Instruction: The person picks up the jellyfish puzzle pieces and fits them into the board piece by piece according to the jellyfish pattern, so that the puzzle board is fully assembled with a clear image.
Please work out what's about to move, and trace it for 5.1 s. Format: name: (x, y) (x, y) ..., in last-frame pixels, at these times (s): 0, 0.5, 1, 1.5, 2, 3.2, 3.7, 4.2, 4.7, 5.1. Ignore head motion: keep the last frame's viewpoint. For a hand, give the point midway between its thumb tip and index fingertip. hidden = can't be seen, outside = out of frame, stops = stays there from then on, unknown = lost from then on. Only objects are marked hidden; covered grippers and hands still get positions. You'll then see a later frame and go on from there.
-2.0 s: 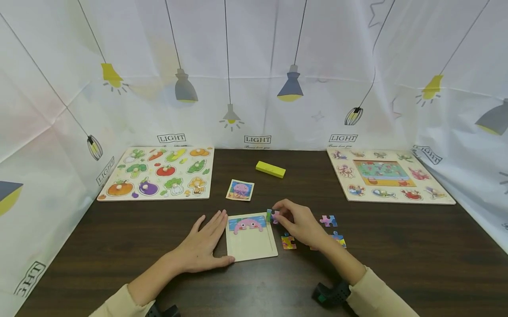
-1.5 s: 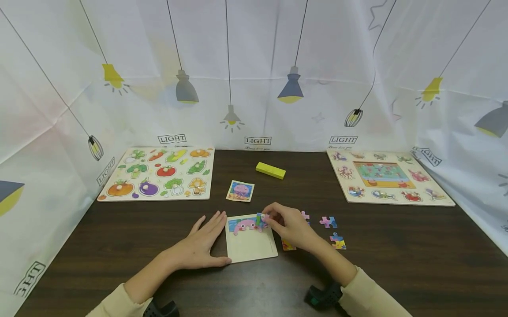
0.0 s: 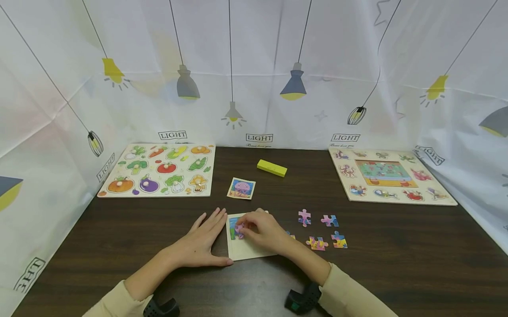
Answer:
right hand: (247, 226) (246, 228) (247, 229) (249, 229) (255, 225) (307, 215) (310, 216) (311, 217) (312, 215) (313, 211)

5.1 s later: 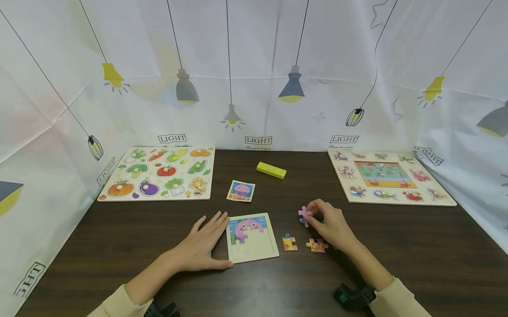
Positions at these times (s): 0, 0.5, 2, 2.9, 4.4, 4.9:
pink and purple puzzle piece: (305, 216) (297, 214) (252, 226) (250, 234) stops
right hand: (313, 212) (306, 210) (264, 222) (259, 228) (257, 230) (263, 225)

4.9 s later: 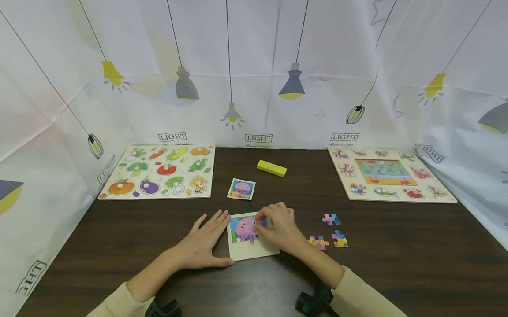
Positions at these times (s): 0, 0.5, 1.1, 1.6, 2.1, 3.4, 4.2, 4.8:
pink and blue puzzle piece: (331, 219) (331, 219) (331, 219) (332, 219) (332, 220) (326, 218) (302, 215) (276, 218)
right hand: (264, 223) (288, 212) (320, 211) (336, 214) (337, 218) (335, 213) (312, 209) (286, 212)

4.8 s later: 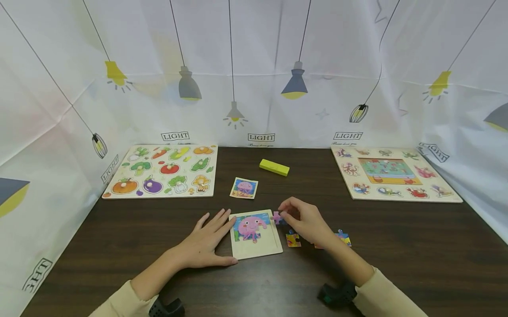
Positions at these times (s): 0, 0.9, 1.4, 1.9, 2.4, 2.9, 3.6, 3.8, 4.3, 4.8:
pink and blue puzzle piece: (279, 217) (266, 227) (266, 230) stops
right hand: (289, 211) (272, 222) (271, 225) (270, 228) (270, 229) (273, 229) (293, 228) (297, 229) (298, 235) (300, 237)

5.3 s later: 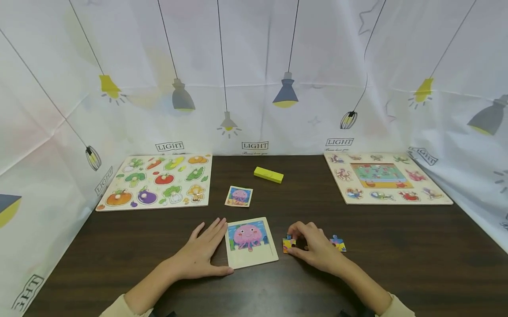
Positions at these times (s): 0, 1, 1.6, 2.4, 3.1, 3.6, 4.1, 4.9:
yellow corner puzzle piece with blue tab: (289, 244) (281, 239) (265, 239) (241, 246) (237, 252) stops
right hand: (295, 240) (289, 231) (272, 231) (250, 238) (246, 243) (245, 247) (244, 248) (246, 251)

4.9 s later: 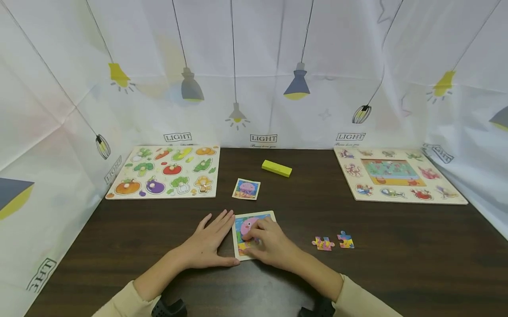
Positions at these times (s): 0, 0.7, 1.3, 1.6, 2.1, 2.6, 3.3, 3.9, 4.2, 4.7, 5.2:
orange, yellow and pink puzzle piece: (323, 244) (323, 244) (323, 244) (323, 244) (324, 244) (323, 243) (320, 238) (305, 238) (294, 238) (272, 243) (264, 244)
right hand: (253, 245) (275, 243) (308, 230) (322, 235) (326, 240) (326, 241) (323, 233) (309, 230) (298, 229) (278, 235) (270, 238)

